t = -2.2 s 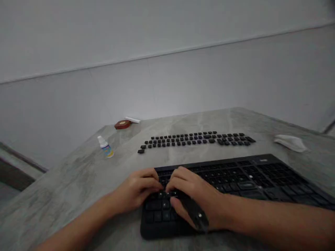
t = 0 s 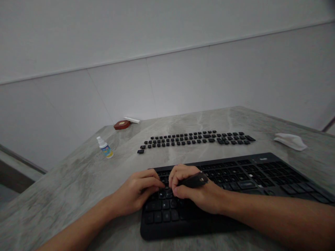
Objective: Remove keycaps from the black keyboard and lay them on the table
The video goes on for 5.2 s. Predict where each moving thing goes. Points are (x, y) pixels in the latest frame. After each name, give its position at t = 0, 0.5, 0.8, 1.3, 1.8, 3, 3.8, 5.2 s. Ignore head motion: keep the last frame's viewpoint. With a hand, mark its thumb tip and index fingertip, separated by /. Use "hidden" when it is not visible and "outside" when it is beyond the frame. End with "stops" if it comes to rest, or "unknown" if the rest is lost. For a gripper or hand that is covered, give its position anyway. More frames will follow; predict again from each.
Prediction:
black keycap puller: (189, 182) (189, 175) (190, 174) (190, 174) (191, 176) (198, 168) stops
black keycap: hidden hidden hidden hidden hidden hidden (154, 167) (149, 160)
left hand: (157, 187)/(165, 191) (164, 199)/(171, 198) (164, 200)/(173, 199) (164, 200)/(173, 198) (163, 200)/(172, 197) (163, 200)/(173, 196) (151, 167)/(155, 168) (143, 161)/(151, 155)
right hand: (174, 193)/(178, 198) (176, 185)/(184, 194) (177, 185)/(185, 195) (177, 183)/(186, 192) (177, 181)/(187, 192) (190, 166)/(200, 174) (187, 168)/(199, 179) (184, 167)/(195, 180)

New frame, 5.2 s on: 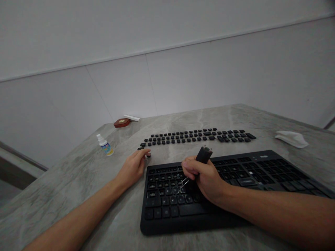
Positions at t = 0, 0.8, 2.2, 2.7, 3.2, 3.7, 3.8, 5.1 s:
black keycap puller: (197, 165) (197, 165) (197, 165) (197, 165) (197, 165) (198, 169) (200, 172) (194, 187)
black keycap: (149, 157) (148, 151) (149, 148) stops
left hand: (143, 159)/(151, 153) (143, 162)/(149, 148) (146, 159)/(147, 142) (146, 159)/(145, 141) (146, 159)/(146, 142) (146, 159)/(154, 152) (150, 168)/(160, 162) (165, 189)/(173, 193)
right hand: (184, 164)/(195, 177) (183, 165)/(196, 177) (184, 166)/(196, 178) (184, 166)/(196, 178) (184, 165)/(196, 178) (183, 167)/(196, 183) (182, 169)/(195, 185) (180, 193)/(177, 196)

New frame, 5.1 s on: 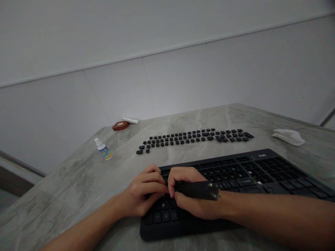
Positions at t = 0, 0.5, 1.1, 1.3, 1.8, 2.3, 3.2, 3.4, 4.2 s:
black keycap puller: (193, 190) (190, 183) (187, 176) (188, 175) (189, 180) (186, 179) (184, 181) (181, 180) (182, 179)
left hand: (164, 192)/(172, 196) (163, 193)/(166, 203) (164, 195)/(166, 201) (164, 195)/(163, 200) (164, 191)/(164, 196) (165, 188)/(168, 191) (162, 192)/(164, 199) (162, 192)/(163, 199) (166, 186)/(169, 190)
right hand: (178, 196)/(175, 199) (171, 194)/(174, 201) (168, 186)/(168, 189) (166, 187)/(168, 186) (170, 188)/(170, 193) (169, 187)/(178, 198) (167, 189)/(186, 195) (166, 189)/(181, 196) (167, 188)/(182, 194)

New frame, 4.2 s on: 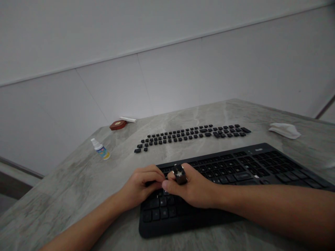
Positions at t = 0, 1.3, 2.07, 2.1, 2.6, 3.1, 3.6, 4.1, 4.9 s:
black keycap puller: (179, 176) (182, 175) (182, 181) (182, 181) (171, 187) (177, 180) (190, 173) (195, 166) (193, 169)
black keycap: hidden hidden hidden hidden hidden hidden hidden (165, 181) (149, 160)
left hand: (164, 183)/(167, 187) (168, 193)/(173, 194) (169, 193)/(170, 199) (169, 194)/(170, 199) (169, 195)/(171, 199) (171, 196)/(169, 204) (169, 195)/(179, 197) (160, 180)/(165, 175) (149, 161)/(149, 162)
right hand: (164, 186)/(180, 191) (165, 182)/(177, 192) (167, 196)/(180, 207) (166, 196)/(179, 206) (161, 214)/(175, 212) (163, 200)/(182, 198) (170, 185)/(189, 194) (176, 178)/(194, 188) (173, 179)/(195, 185)

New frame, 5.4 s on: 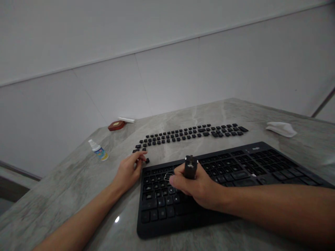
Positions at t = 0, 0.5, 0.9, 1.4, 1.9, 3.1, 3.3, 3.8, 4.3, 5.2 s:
black keycap: (147, 161) (149, 159) (149, 159) (160, 151) (161, 153) (158, 152) (159, 153) (154, 149) (149, 145) (150, 147)
left hand: (140, 160)/(147, 154) (143, 158)/(144, 157) (153, 157)/(152, 159) (159, 153)/(160, 150) (159, 156)/(162, 150) (158, 153)/(160, 150) (159, 155)/(160, 153) (156, 151)/(155, 151) (147, 145)/(152, 144) (151, 149)/(151, 149)

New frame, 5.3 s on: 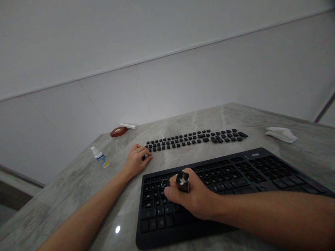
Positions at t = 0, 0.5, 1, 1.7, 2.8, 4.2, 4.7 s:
left hand: (151, 156)/(151, 157) (146, 157)/(150, 152) (150, 155)/(150, 154) (137, 158)/(144, 152) (141, 159)/(147, 153) (147, 157)/(150, 155) (145, 157)/(150, 153)

